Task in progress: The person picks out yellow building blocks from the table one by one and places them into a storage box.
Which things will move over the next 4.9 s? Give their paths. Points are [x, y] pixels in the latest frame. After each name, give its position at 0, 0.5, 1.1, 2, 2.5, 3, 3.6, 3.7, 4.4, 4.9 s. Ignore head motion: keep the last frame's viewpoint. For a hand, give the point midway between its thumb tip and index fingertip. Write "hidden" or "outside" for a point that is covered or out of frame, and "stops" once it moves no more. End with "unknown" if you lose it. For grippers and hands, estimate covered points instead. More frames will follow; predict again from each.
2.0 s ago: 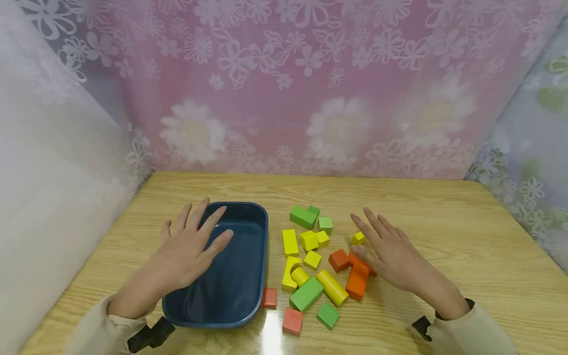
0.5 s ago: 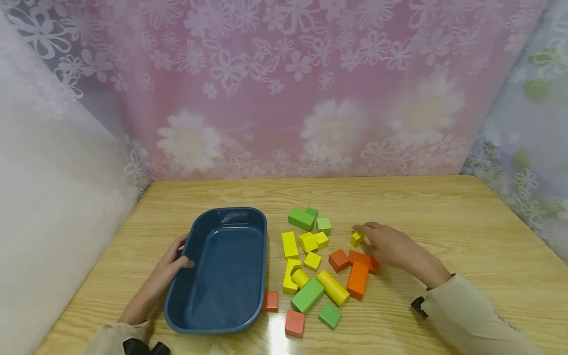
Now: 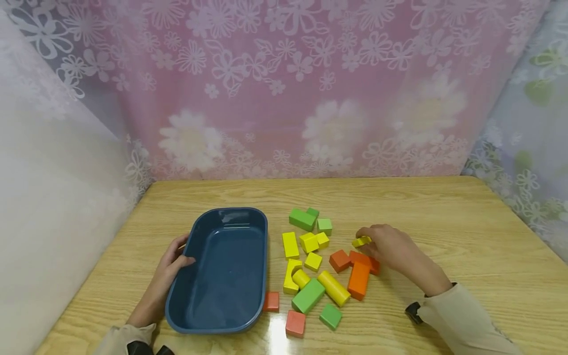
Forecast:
small yellow rectangular block: [361, 242] [361, 241] [341, 240] [313, 242] [289, 248] [276, 257] [255, 262] [252, 263] [243, 271] [239, 276]
right hand: [366, 245] [366, 244] [346, 244] [317, 248] [294, 254] [283, 258] [264, 263] [260, 264] [251, 271] [245, 273]

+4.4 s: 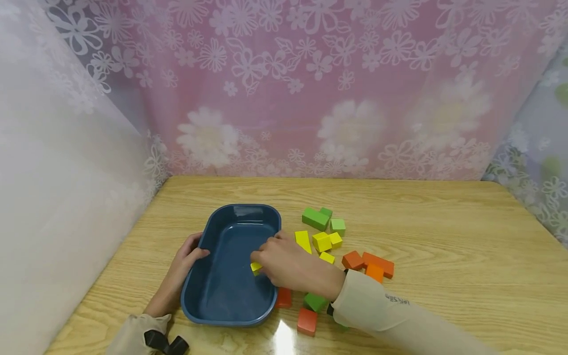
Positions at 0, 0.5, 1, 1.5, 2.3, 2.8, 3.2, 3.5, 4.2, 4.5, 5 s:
larger yellow cube: [321, 242] [321, 242] [321, 242] [321, 242] [321, 242] [321, 243] [321, 243] [322, 243] [310, 240] [302, 237] [279, 242]
right hand: [264, 267] [258, 269] [256, 266] [295, 237] [321, 235] [327, 244] [326, 245] [327, 247] [314, 240] [306, 238] [284, 242]

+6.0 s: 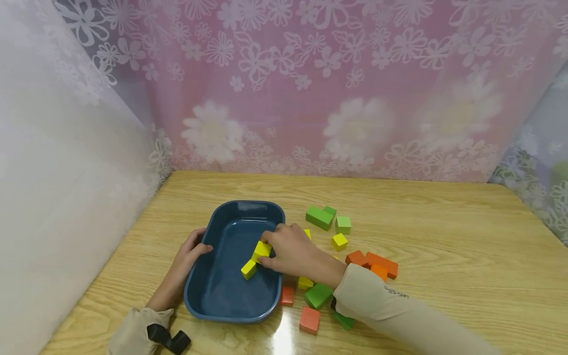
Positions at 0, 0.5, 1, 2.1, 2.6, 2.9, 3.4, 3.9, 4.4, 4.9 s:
small yellow cube: [339, 242] [339, 242] [339, 242] hidden [339, 240] [338, 241] [337, 243] [333, 235] [299, 237] [271, 249]
right hand: [267, 252] [268, 255] [266, 255] [313, 227] [338, 237] [338, 242] [339, 246] [335, 238] [302, 240] [275, 251]

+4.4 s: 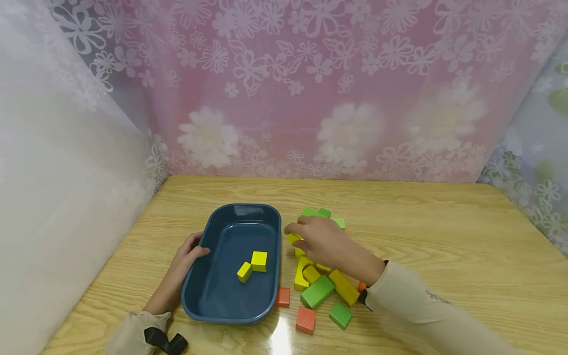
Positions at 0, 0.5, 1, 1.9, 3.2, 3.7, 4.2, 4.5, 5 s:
small yellow cube: [294, 238] [266, 250] [237, 276] [232, 280] [224, 282] stops
right hand: [297, 241] [270, 252] [242, 278] [235, 280] [239, 272] [241, 276] [243, 267] [279, 230] [303, 238]

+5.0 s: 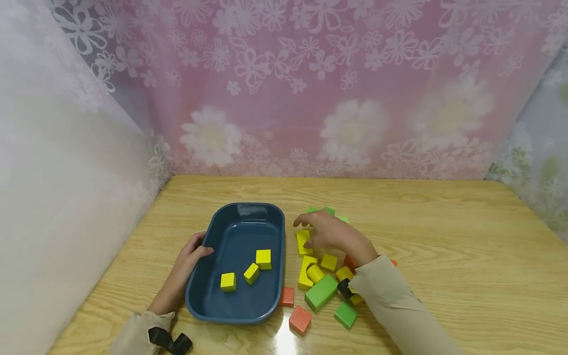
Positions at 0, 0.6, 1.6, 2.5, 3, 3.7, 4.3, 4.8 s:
long yellow rectangular block: [304, 242] [303, 243] [298, 223] [274, 229] [264, 249] [261, 259] stops
right hand: [306, 237] [309, 245] [300, 225] [276, 230] [267, 250] [264, 259] [270, 264] [273, 269]

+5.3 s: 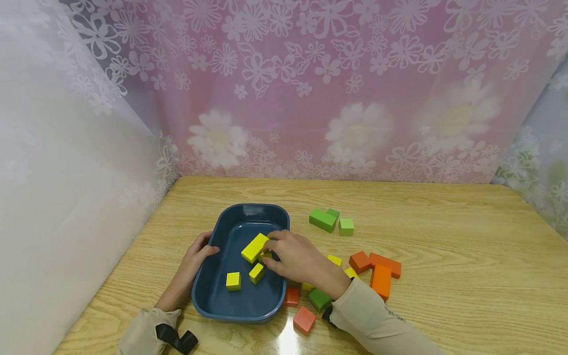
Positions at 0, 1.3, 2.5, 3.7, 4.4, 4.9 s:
long yellow rectangular block: [255, 248] [237, 262] stops
yellow arch block: [308, 287] [308, 287] [307, 273] [306, 265] [304, 264] [307, 260]
right hand: [270, 258] [268, 257] [303, 271] [312, 275] [312, 274] [310, 254]

